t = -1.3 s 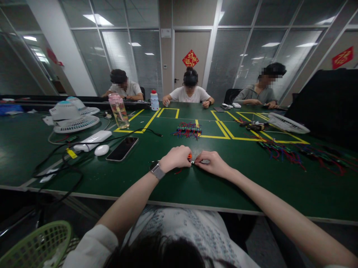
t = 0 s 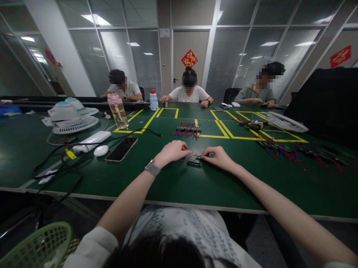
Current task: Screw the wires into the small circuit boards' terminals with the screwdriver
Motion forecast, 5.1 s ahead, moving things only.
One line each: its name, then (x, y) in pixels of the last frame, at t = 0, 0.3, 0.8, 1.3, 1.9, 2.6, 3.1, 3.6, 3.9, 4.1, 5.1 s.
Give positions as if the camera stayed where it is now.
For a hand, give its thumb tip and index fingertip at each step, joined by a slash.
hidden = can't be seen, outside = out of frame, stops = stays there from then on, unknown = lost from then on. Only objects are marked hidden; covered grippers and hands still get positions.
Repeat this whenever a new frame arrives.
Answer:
orange-handled screwdriver: (183, 148) (183, 149) (182, 139) (184, 139) (182, 136) (183, 137) (182, 138) (183, 138) stops
small black circuit board with red wires: (194, 164) (194, 164) (194, 164) (194, 163) (196, 162) (195, 163) (233, 143) (251, 141) hidden hidden hidden
left hand: (192, 152)/(188, 151) (191, 155)/(186, 157) (188, 137)/(187, 146) (189, 137)/(187, 144) (186, 133)/(185, 140) (187, 134)/(185, 141) (187, 135)/(185, 142) (187, 137)/(186, 143) (188, 137)/(186, 143) stops
right hand: (202, 157)/(201, 158) (204, 154)/(203, 156) (205, 154)/(205, 156) (203, 154)/(203, 155) (195, 162)/(195, 164) (195, 166)/(194, 166) (232, 143)/(231, 146) (251, 142)/(252, 144) (254, 142)/(256, 144) (256, 142)/(257, 144) (258, 141)/(260, 144)

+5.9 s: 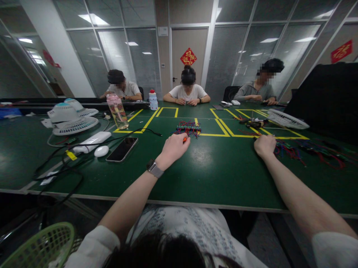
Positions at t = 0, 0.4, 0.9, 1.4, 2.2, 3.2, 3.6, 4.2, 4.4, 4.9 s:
small black circuit board with screw terminals: hidden hidden hidden hidden (201, 131) (221, 138) (198, 159) (197, 162) stops
left hand: (189, 138)/(187, 144) (189, 138)/(187, 144) (189, 138)/(187, 143) (190, 139)/(187, 144) (191, 140)/(189, 145) (190, 139)/(191, 141) (188, 128)/(189, 122) (194, 132)/(191, 126) stops
right hand: (259, 139)/(261, 142) (260, 139)/(261, 142) (259, 139)/(261, 142) (237, 136)/(236, 135) (201, 134)/(199, 128) (223, 139)/(221, 141) (200, 160)/(196, 160) (197, 165)/(193, 162) stops

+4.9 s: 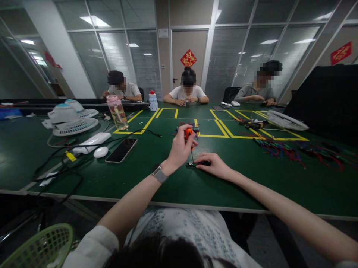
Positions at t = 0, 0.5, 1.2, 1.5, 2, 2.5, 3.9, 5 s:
left hand: (195, 135)/(192, 129) (197, 136)/(195, 130) (198, 135)/(199, 126) (199, 135)/(200, 128) stops

